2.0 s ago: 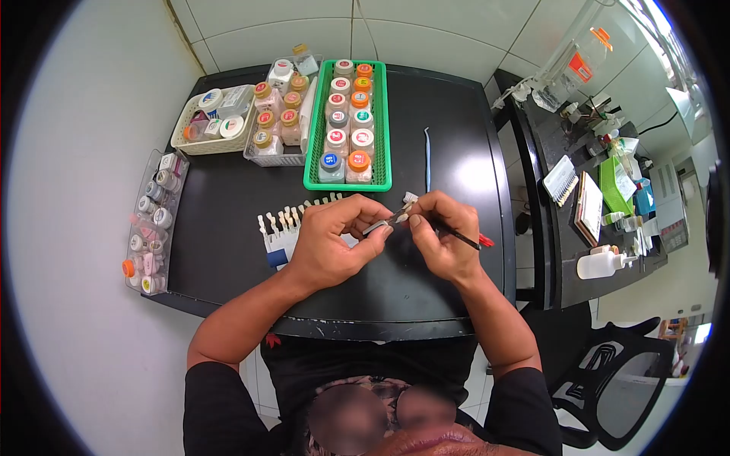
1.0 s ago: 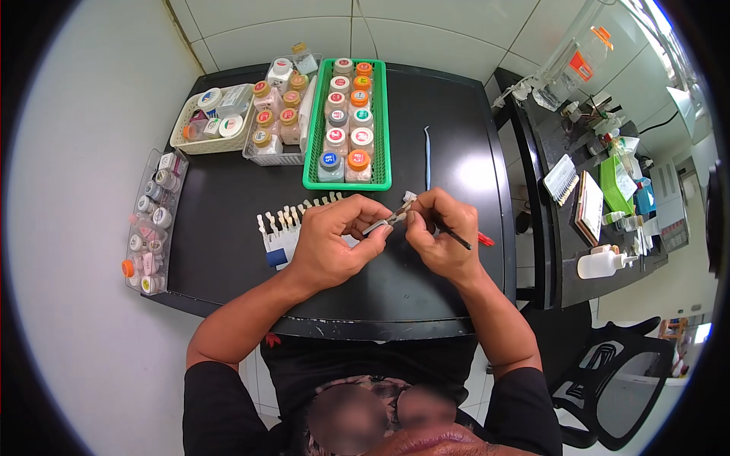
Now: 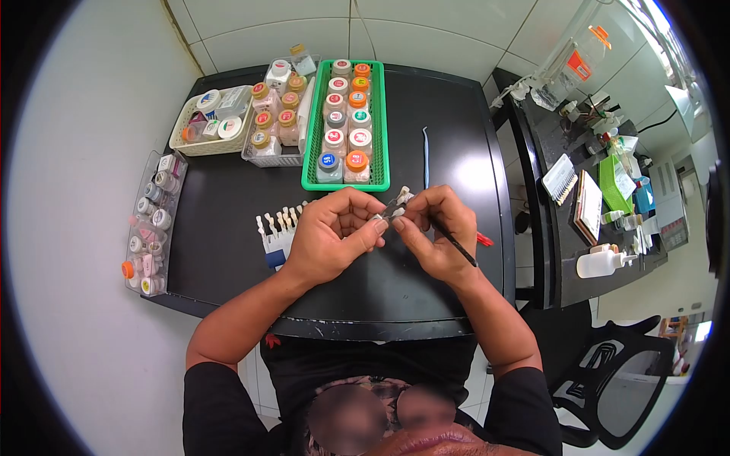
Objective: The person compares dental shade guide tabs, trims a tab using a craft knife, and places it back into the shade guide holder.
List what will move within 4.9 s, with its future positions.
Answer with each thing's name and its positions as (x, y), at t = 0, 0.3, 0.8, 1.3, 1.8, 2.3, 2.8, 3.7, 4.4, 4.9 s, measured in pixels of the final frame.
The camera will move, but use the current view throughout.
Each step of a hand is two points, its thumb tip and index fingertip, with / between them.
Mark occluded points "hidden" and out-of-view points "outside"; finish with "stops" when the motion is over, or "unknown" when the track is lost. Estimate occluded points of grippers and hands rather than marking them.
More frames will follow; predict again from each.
bunch of tooth shade tabs: (390, 212) (390, 213) (391, 217) (391, 216) (391, 216) (391, 213) (383, 195) (374, 199) (446, 291) (418, 295)
thin black brush: (448, 236) (451, 237) (454, 238) (454, 243) (453, 245) (454, 250) (488, 157) (455, 177) (460, 194) (460, 194)
left hand: (380, 225)/(381, 212) (381, 228)/(382, 214) (382, 232)/(386, 218) (381, 232)/(384, 216) (382, 229)/(383, 218) (379, 224)/(385, 211) (374, 207)/(388, 195) (373, 210)/(375, 210) (437, 304)/(433, 298) (419, 303)/(417, 303)
right hand: (397, 221)/(412, 209) (394, 224)/(413, 215) (395, 226)/(412, 221) (394, 225)/(413, 218) (396, 225)/(411, 219) (403, 221)/(419, 212) (483, 167)/(480, 141) (458, 185)/(459, 172) (460, 303)/(462, 292) (607, 333)/(613, 320)

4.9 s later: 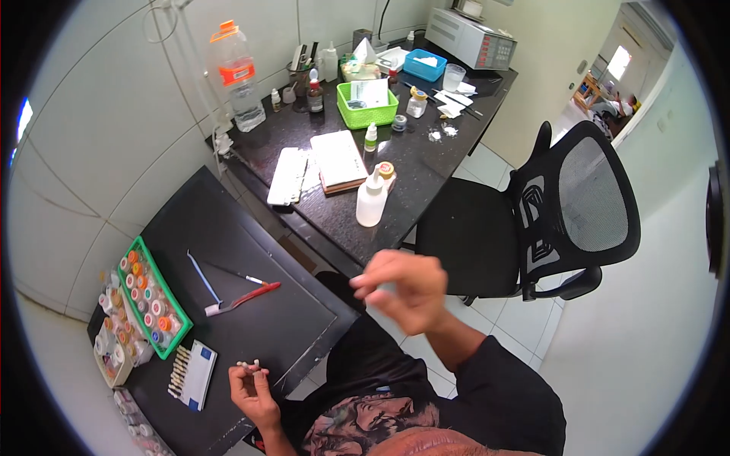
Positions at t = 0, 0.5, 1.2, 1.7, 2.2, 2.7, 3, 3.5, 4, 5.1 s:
bunch of tooth shade tabs: (251, 368) (257, 361) (254, 356) (259, 357) (264, 362) (264, 363) (263, 361) (251, 353) (237, 393) (265, 423)
silver craft knife: hidden hidden hidden hidden hidden hidden (310, 43) (296, 1) (276, 317) (282, 407)
left hand: (257, 371)/(255, 373) (263, 366)/(259, 366) (256, 359)/(252, 358) (262, 360)/(253, 356) (268, 365)/(259, 363) (270, 366)/(259, 365) (267, 364)/(257, 362) (251, 359)/(247, 359) (245, 402)/(233, 399) (268, 431)/(261, 427)
right hand: (365, 295)/(358, 279) (449, 233)/(434, 231) (320, 55)/(316, 52) (308, 41)/(300, 36) (310, 42)/(313, 43) (293, 38)/(309, 47) (296, 24)/(312, 27) outside (289, 311)/(303, 312) (292, 409)/(276, 401)

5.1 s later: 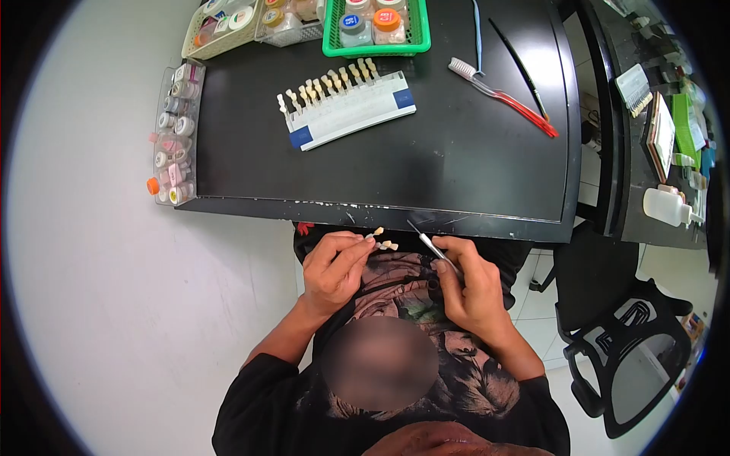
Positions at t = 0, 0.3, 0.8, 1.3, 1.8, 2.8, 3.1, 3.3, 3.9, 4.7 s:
bunch of tooth shade tabs: (378, 239) (380, 236) (378, 234) (373, 227) stops
silver craft knife: (437, 251) (419, 246) (417, 251) (405, 246) (402, 243) stops
right hand: (443, 263)/(441, 240) (430, 262)/(423, 239) (424, 261)/(419, 242) (422, 267)/(409, 241) (419, 263)/(405, 236) stops

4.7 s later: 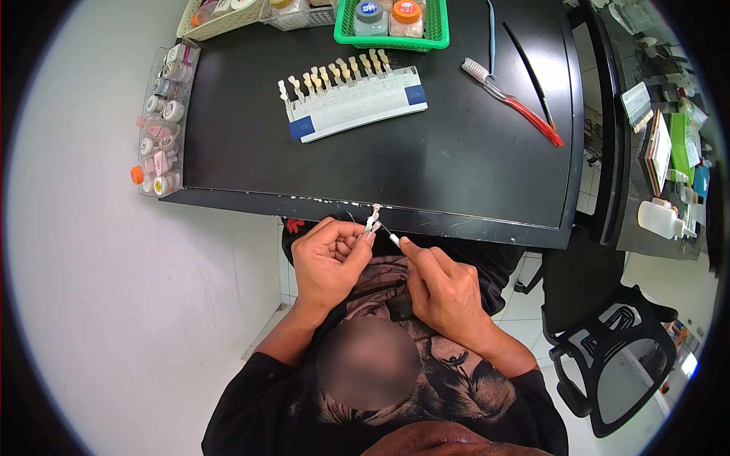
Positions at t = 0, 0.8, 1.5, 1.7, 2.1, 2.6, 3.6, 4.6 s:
bunch of tooth shade tabs: (372, 223) (372, 223) (358, 227) (357, 227) (358, 226) stops
left hand: (368, 235)/(366, 234) (368, 234)/(365, 237) (358, 237)/(353, 245) (358, 237)/(354, 245) (358, 236)/(355, 245) (358, 233)/(355, 242) stops

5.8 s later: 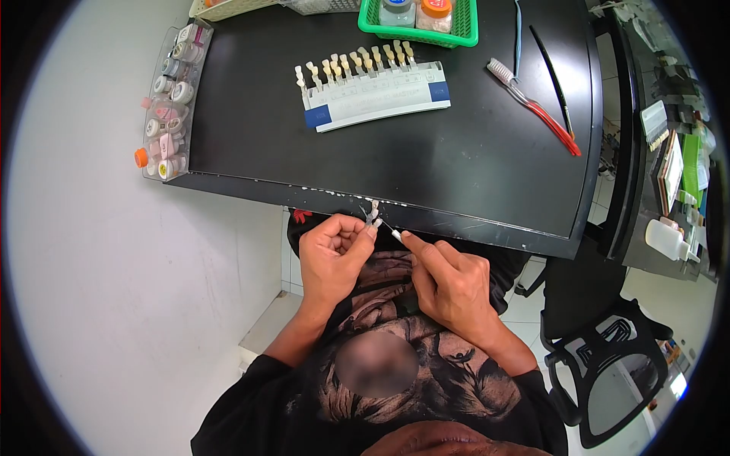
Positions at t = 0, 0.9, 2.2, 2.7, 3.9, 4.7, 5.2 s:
bunch of tooth shade tabs: hidden (374, 218) (361, 226) (358, 205) (441, 197) stops
silver craft knife: (404, 242) (404, 241) (438, 244) (443, 254) (492, 202) (483, 201) (484, 198)
right hand: (425, 261)/(410, 235) (424, 263)/(407, 235) (444, 255)/(442, 237) (447, 262)/(451, 255) (454, 201)/(461, 187) stops

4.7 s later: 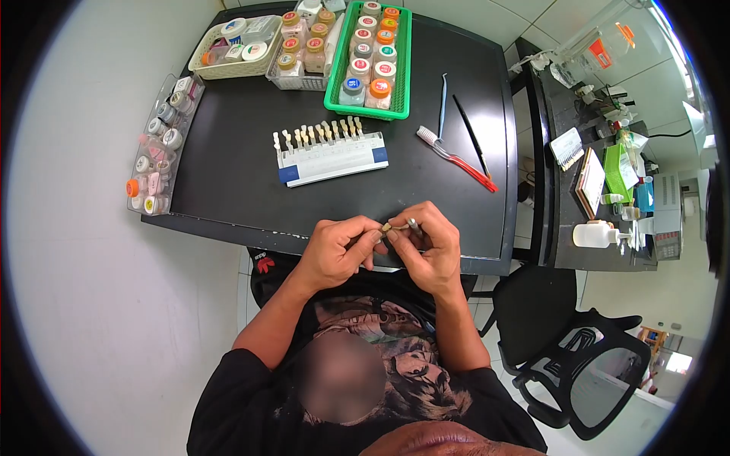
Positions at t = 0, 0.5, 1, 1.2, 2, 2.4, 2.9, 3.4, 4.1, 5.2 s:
left hand: (376, 232)/(385, 235) (378, 232)/(384, 235) (381, 235)/(387, 225) (381, 239)/(384, 220) (380, 242)/(380, 226) (381, 241)/(382, 229) (380, 241)/(382, 228) (381, 241)/(382, 228) (381, 239)/(381, 228) (378, 241)/(368, 236)
right hand: (394, 233)/(396, 222) (394, 234)/(394, 222) (400, 230)/(409, 218) (399, 231)/(412, 217) (393, 235)/(405, 231) (393, 236)/(404, 233) (392, 233)/(404, 231) (392, 234)/(405, 233) (392, 234)/(404, 234) (393, 243)/(395, 233)

